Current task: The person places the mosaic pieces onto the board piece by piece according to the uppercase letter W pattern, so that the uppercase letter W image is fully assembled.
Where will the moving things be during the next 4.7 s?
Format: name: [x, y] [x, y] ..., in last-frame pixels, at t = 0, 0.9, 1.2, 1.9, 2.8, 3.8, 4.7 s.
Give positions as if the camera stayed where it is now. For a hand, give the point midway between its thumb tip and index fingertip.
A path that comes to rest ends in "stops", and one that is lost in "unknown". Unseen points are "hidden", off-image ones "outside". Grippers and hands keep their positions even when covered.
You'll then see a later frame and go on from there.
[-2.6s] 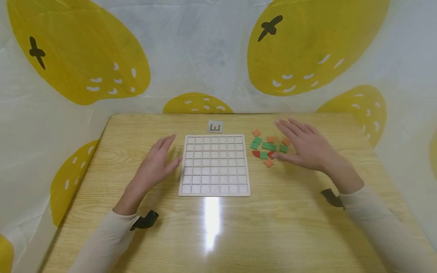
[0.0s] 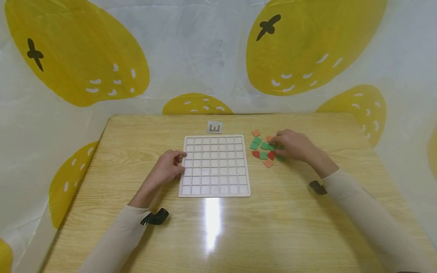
green square mosaic tile: [272, 148] [272, 148] [273, 146] [266, 144] [250, 146] [238, 150] [232, 153]
right hand: [277, 150] [279, 150] [280, 149] [272, 147] [256, 149] [242, 152] [237, 154]

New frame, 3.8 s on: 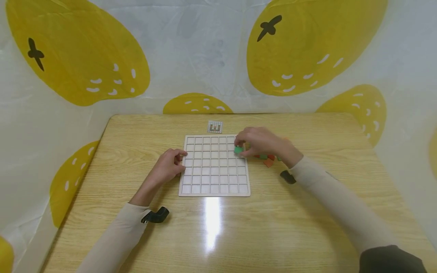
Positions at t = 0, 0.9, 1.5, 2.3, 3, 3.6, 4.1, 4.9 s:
right hand: [243, 152] [237, 154] [237, 154] [251, 150] [267, 147] [275, 143] stops

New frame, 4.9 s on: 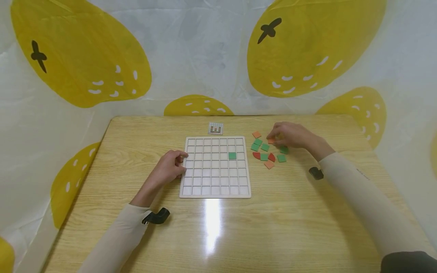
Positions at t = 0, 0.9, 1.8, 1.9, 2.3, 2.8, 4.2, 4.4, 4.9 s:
orange square mosaic tile: [271, 141] [269, 142] [269, 141] [269, 141] [269, 140] [268, 140] [248, 150] [245, 151] [240, 156]
right hand: [276, 143] [274, 142] [275, 143] [275, 143] [276, 142] [274, 142] [253, 152] [250, 152] [244, 158]

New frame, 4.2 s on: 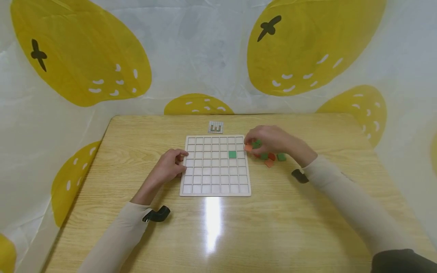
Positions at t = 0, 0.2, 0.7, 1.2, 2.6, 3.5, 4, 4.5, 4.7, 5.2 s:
orange square mosaic tile: [248, 148] [245, 149] [240, 154] [236, 158] [233, 162] stops
right hand: [253, 150] [250, 151] [244, 156] [241, 159] [242, 160] [254, 153] [260, 151] [264, 149] [265, 147] [267, 146]

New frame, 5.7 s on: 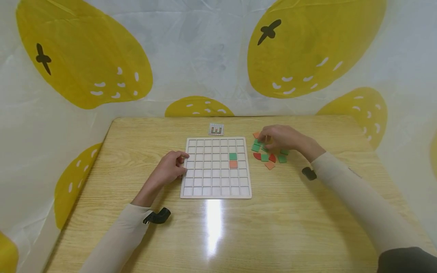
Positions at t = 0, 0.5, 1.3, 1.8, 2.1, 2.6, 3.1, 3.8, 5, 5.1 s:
green square mosaic tile: [257, 143] [257, 143] [258, 142] [258, 142] [259, 143] [260, 143] [260, 143] [259, 142] [249, 155] [248, 157]
right hand: [268, 146] [264, 143] [265, 144] [264, 146] [265, 146] [266, 146] [267, 147] [266, 146] [254, 158] [253, 160]

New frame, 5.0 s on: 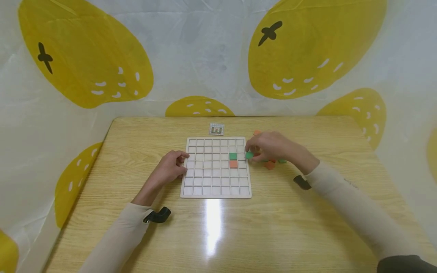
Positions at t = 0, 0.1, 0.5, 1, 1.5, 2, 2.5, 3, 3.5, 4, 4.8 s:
green square mosaic tile: [249, 155] [248, 157] [244, 163] [239, 168] [237, 171] stops
right hand: [254, 158] [253, 160] [249, 164] [244, 170] [242, 171] [240, 173] [240, 174] [240, 173] [240, 173] [246, 169] [265, 160]

